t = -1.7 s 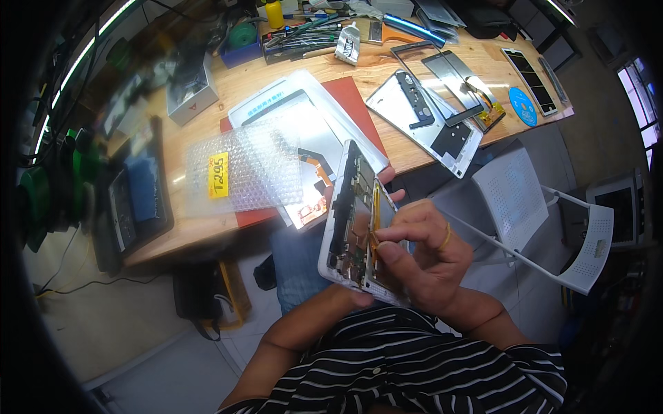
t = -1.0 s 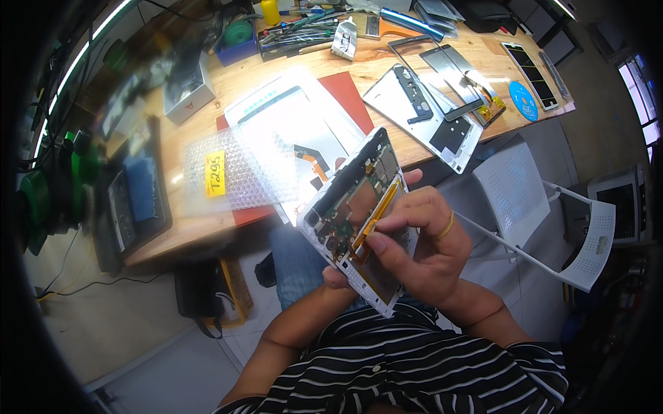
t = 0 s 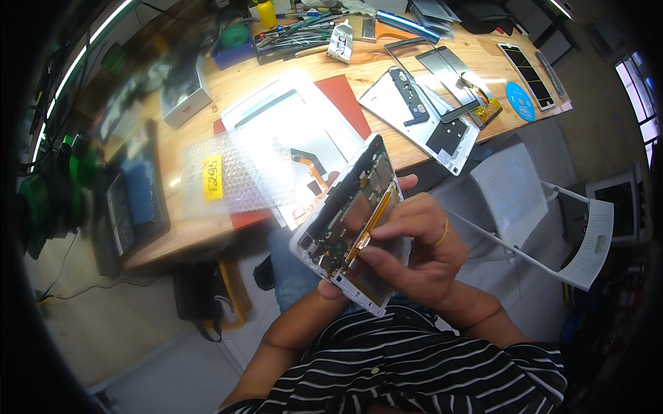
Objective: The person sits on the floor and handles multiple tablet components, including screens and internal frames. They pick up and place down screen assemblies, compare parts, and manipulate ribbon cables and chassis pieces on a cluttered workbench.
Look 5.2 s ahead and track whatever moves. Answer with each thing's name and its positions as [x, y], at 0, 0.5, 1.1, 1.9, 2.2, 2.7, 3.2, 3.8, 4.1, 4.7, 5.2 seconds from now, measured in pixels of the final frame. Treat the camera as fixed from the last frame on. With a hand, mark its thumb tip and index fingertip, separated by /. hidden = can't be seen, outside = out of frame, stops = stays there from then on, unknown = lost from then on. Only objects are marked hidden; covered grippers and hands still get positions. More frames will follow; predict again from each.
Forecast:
white tablet chassis with circuit board: [355, 224] [390, 286] [428, 233] [433, 194] [430, 191] [436, 176] [437, 186] stops
gray battery with yellow edges: [375, 248] [394, 312] [435, 251] [445, 215] [442, 212] [451, 196] [451, 207] [450, 207] [450, 209] [448, 211] [450, 204]
orange ribbon cable of display panel: [471, 83] [471, 83] [471, 83] [476, 96] [475, 94] [478, 93] [474, 91] [469, 91] [468, 90] [466, 88] [471, 87]
left hand: [323, 239]/[378, 162] [344, 254]/[390, 246] [413, 221]/[416, 203] [418, 192]/[405, 181] [418, 194]/[404, 183] [429, 191]/[425, 177] [425, 193]/[421, 178] [421, 190]/[411, 172] [422, 191]/[406, 173] [419, 193]/[403, 175] [429, 197]/[422, 176]
right hand: [363, 256]/[378, 231] [398, 268]/[405, 264] [460, 168]/[460, 168] [477, 85]/[471, 88] [478, 83]/[473, 90] [481, 82]/[478, 87] [477, 84]/[476, 85] [472, 86]/[472, 84] [472, 86]/[471, 83] [472, 84]/[472, 84] [490, 106]/[505, 74]

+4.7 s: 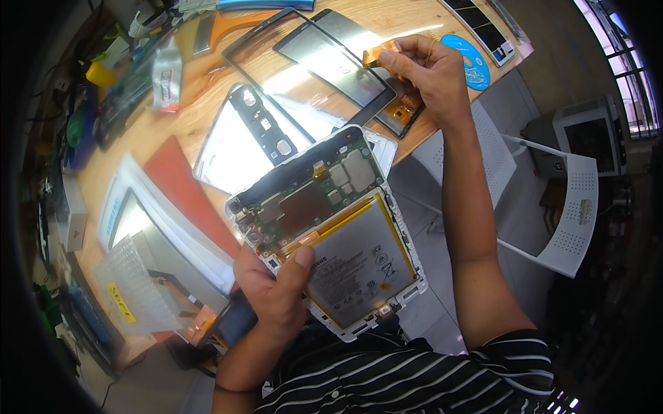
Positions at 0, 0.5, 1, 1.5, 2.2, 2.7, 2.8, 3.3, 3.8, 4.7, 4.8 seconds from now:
white tablet chassis with circuit board: [328, 230] [316, 239] [291, 290] [274, 296] [305, 284] [298, 288] [299, 288] [307, 280] [294, 285] [276, 308] [276, 309]
gray battery with yellow edges: [352, 261] [341, 268] [310, 323] [291, 325] hidden hidden hidden hidden hidden [291, 337] [290, 338]
left hand: [299, 252]/[288, 219] [307, 264]/[297, 230] [278, 307]/[277, 267] [286, 323]/[258, 285] [307, 325]/[262, 279] [302, 327]/[262, 281] [302, 327]/[264, 282] [306, 321]/[271, 274] [297, 321]/[261, 279] [272, 316]/[252, 285] [269, 315]/[249, 283]
right hand: [383, 54]/[386, 52] [404, 88]/[428, 29] [291, 292]/[300, 154] [278, 313]/[272, 166] [310, 309]/[292, 163] [300, 316]/[283, 169] [301, 316]/[286, 168] [305, 306]/[301, 159] [295, 306]/[302, 159] [274, 312]/[290, 177] [273, 311]/[290, 175]

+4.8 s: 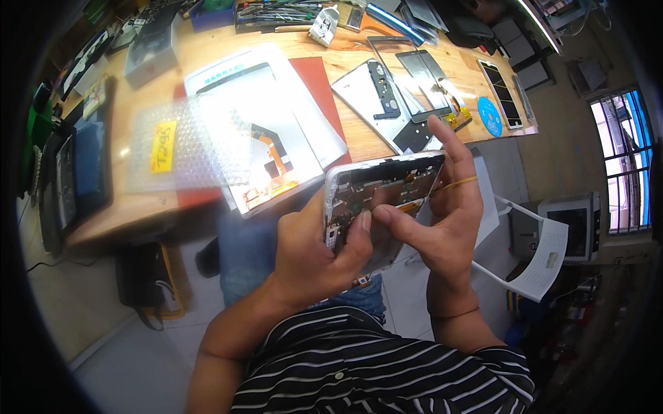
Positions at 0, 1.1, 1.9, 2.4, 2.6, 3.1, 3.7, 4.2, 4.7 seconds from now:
white tablet chassis with circuit board: [379, 210] [373, 206] [367, 210] [375, 200] [363, 182] [338, 150] [350, 188] [361, 198] [362, 193]
gray battery with yellow edges: [381, 240] [372, 240] [367, 243] [382, 226] [371, 196] [354, 170] [362, 209] [370, 226] [382, 216]
left hand: [364, 220]/[363, 185] [340, 186]/[342, 155] [338, 193]/[339, 157] [318, 181]/[354, 171] [303, 162]/[339, 148] [293, 152]/[327, 140] [338, 208]/[353, 183] [337, 214]/[360, 193] [362, 231]/[364, 188]
right hand: [377, 212]/[432, 119] [398, 217]/[395, 190] [389, 221]/[392, 198] [418, 176]/[396, 170] [415, 147]/[412, 120] [371, 221]/[386, 149] [376, 199]/[377, 164] [377, 181]/[378, 177] [363, 229]/[387, 172]

